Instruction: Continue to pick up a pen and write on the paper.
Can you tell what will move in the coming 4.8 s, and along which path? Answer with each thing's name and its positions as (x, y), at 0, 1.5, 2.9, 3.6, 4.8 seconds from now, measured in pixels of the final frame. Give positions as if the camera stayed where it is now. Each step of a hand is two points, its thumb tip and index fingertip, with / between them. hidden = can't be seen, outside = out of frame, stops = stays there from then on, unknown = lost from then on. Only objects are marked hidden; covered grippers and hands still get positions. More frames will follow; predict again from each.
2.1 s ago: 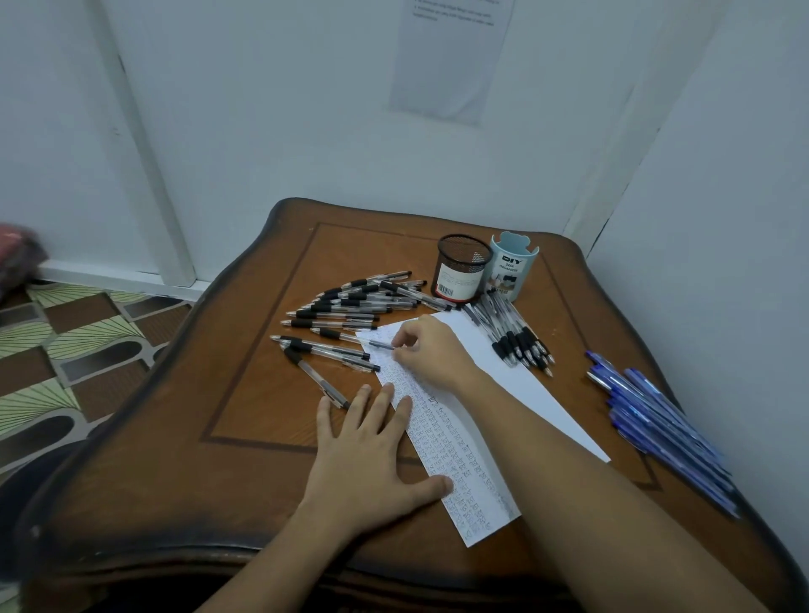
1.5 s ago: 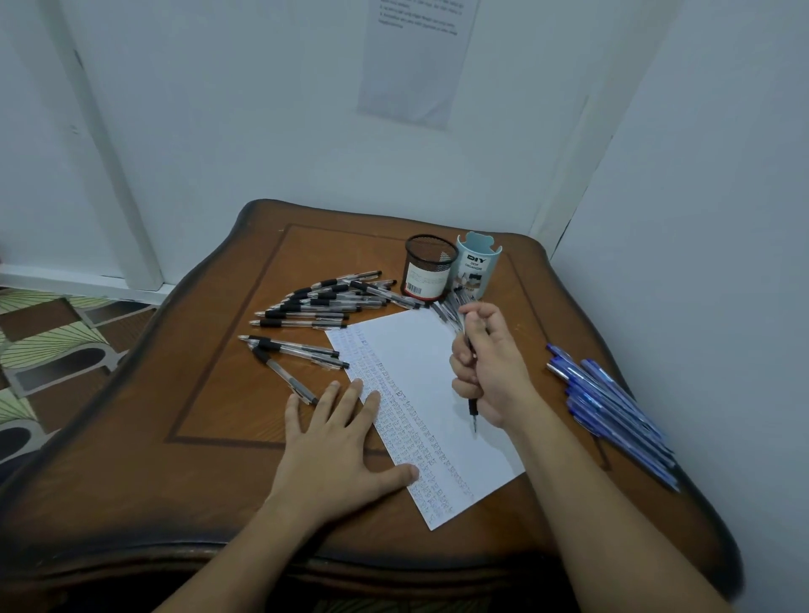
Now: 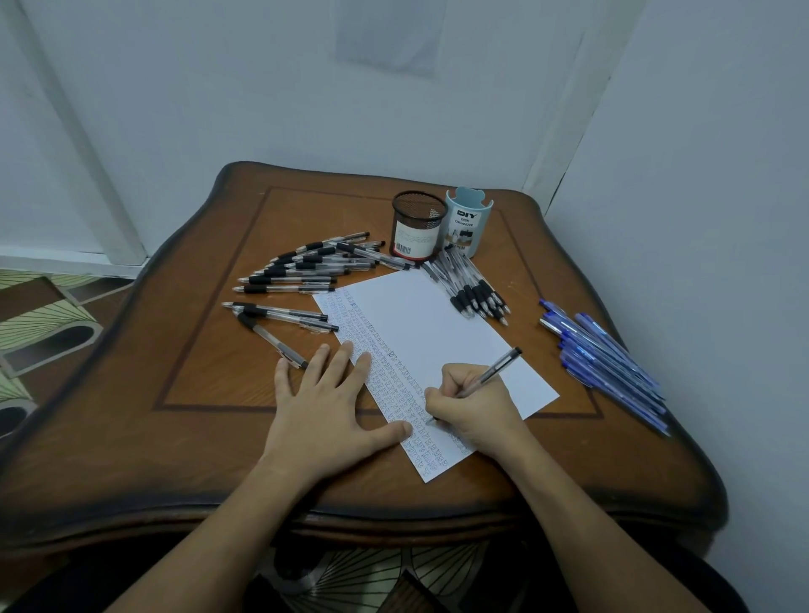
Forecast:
clear pen with black grip: (477, 383) (486, 380) (466, 361) (480, 278) hidden
right hand: (427, 392)/(457, 406) (436, 390)/(466, 402) (464, 326)/(438, 326) (481, 266)/(472, 240) (402, 275)/(386, 256)

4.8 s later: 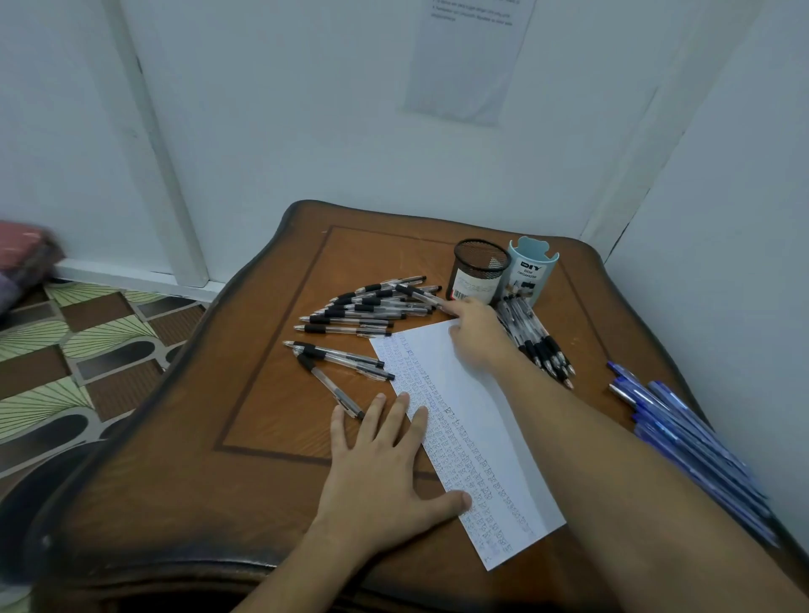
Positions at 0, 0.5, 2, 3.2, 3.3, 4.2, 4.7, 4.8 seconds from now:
clear pen with black grip: (430, 300) (443, 312) (554, 454) (551, 462) (554, 461) (559, 461) (557, 457) (563, 453)
right hand: (461, 325)/(445, 303) (463, 311)/(462, 309) (490, 444)/(507, 468) (497, 466)/(535, 488) (499, 465)/(536, 488) (503, 464)/(539, 488) (505, 459)/(537, 483) (505, 451)/(540, 476)

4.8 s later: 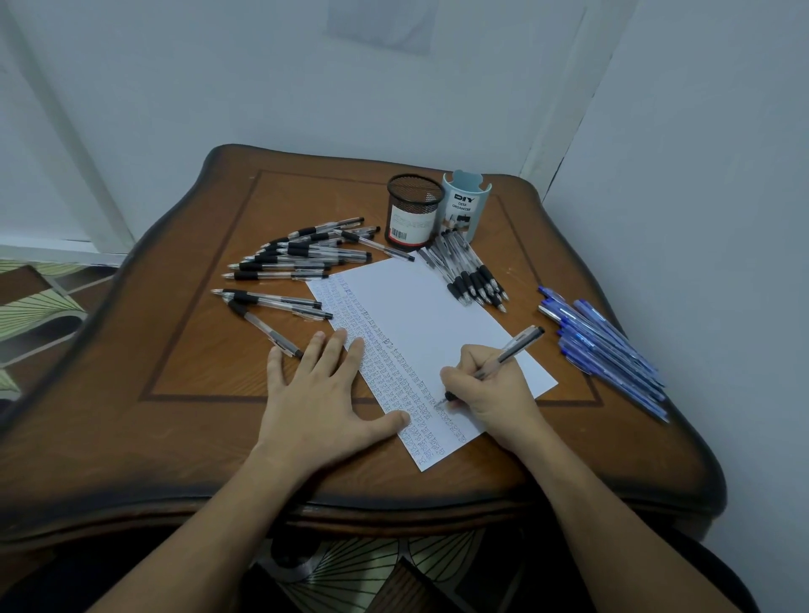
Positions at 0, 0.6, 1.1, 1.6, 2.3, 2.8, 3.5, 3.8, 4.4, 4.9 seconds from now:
clear pen with black grip: (490, 365) (458, 355) (456, 344) (498, 256) (497, 272) (490, 269) hidden hidden hidden hidden
clear pen with black grip: (378, 245) (378, 245) (378, 245) (378, 245) (378, 245) (372, 241) (439, 258) (471, 315) (478, 355) (489, 377)
right hand: (440, 371)/(469, 387) (429, 338)/(426, 329) (437, 328)/(423, 325) (489, 248)/(483, 242) (498, 243)/(497, 264) (402, 259)/(391, 255) (447, 241)/(449, 246) (470, 262)/(461, 235) (494, 317)/(440, 343) (431, 388)/(452, 399)

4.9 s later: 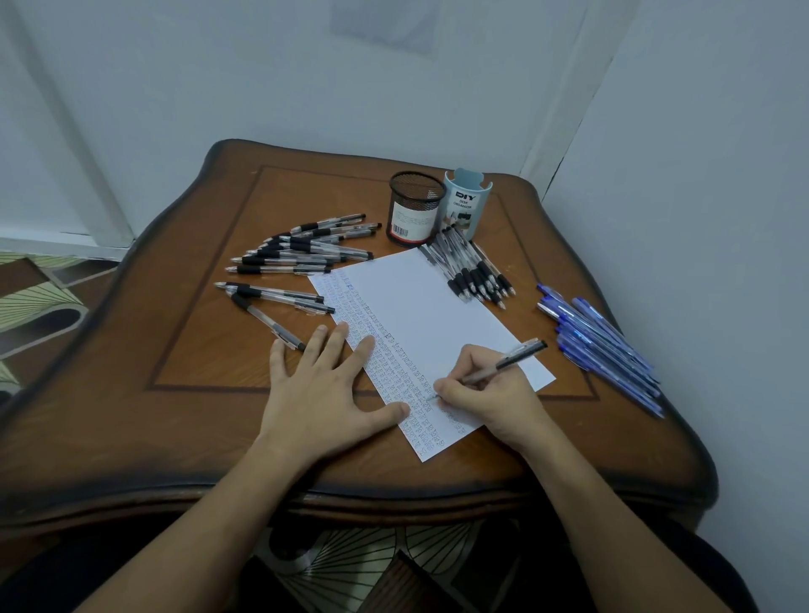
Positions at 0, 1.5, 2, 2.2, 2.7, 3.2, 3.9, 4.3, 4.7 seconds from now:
clear pen with black grip: (489, 370) (492, 377) (495, 374) (494, 374) (501, 351) (486, 317) (478, 314) stops
right hand: (432, 381)/(453, 391) (442, 388)/(467, 402) (446, 385)/(475, 399) (444, 388)/(474, 401) (454, 347)/(455, 358) (453, 336)/(441, 342) (459, 325)/(441, 321) (477, 295)/(455, 295) (483, 294)/(461, 312)

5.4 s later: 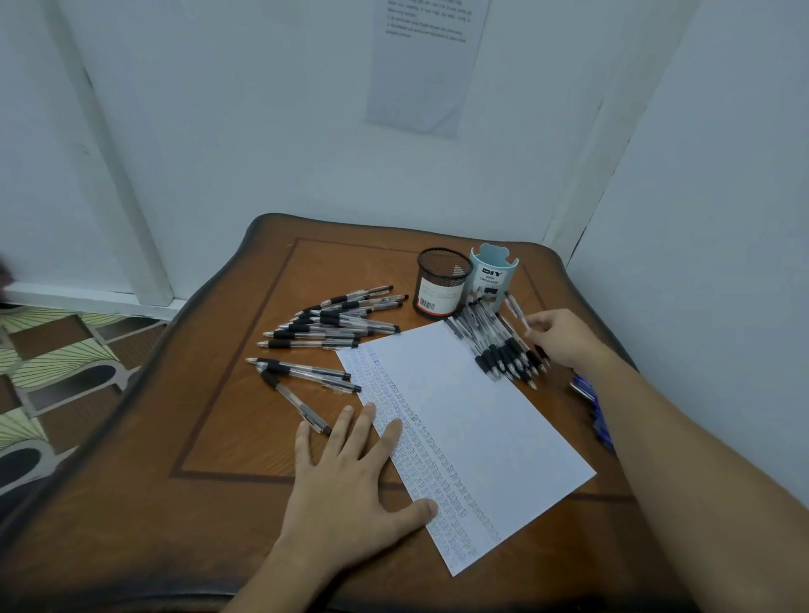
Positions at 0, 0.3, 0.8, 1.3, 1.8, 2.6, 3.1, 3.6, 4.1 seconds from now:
clear pen with black grip: (527, 327) (523, 345) (517, 349) hidden hidden hidden hidden hidden hidden
clear pen with black grip: (311, 377) (311, 377) (310, 378) (384, 363) (523, 432) (533, 462) (524, 477) stops
left hand: (440, 493)/(407, 409) (437, 497)/(402, 407) (434, 495)/(397, 407) (433, 498)/(393, 408) (432, 502)/(383, 410) stops
right hand: (526, 330)/(520, 320) (524, 323)/(521, 316) (350, 380)/(348, 377) (407, 356)/(410, 355) (521, 369)/(509, 356) (470, 447)/(486, 465) (467, 491)/(499, 508) stops

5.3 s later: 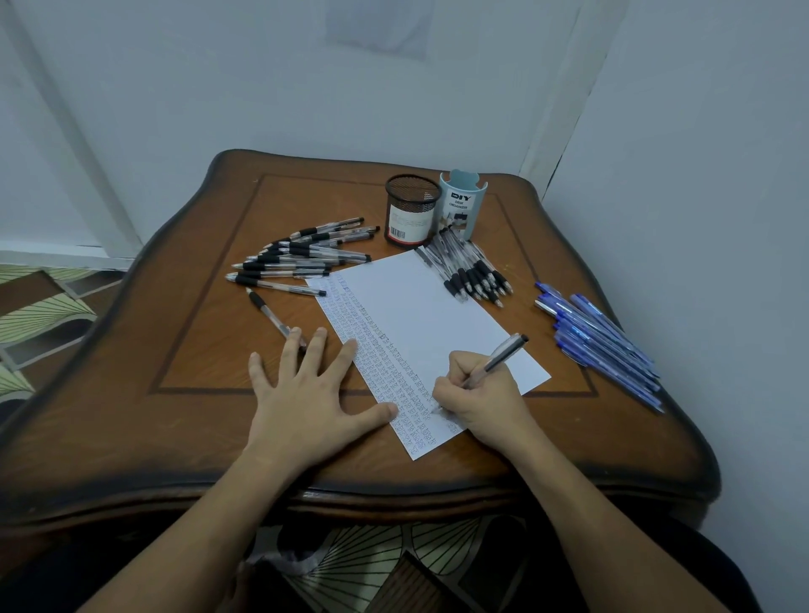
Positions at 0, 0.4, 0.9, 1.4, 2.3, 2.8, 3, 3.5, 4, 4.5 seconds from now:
clear pen with black grip: (483, 370) (478, 360) (452, 352) (456, 329) hidden hidden hidden hidden hidden hidden
clear pen with black grip: (277, 284) (277, 284) (277, 284) (277, 284) (277, 284) (299, 285) (371, 273) (481, 320) (470, 343) (480, 373)
left hand: (395, 404)/(354, 332) (398, 401)/(352, 331) (397, 400)/(351, 330) (398, 399)/(352, 329) (396, 399)/(352, 326) (395, 400)/(353, 328) (396, 399)/(349, 327) (373, 382)/(345, 326) stops
right hand: (439, 384)/(466, 393) (447, 338)/(445, 339) (444, 321)/(430, 330) (457, 306)/(437, 308) (400, 265)/(390, 266) (334, 283)/(333, 285) (398, 240)/(392, 243) (488, 259)/(475, 255) (468, 319)/(448, 343) (424, 366)/(455, 388)

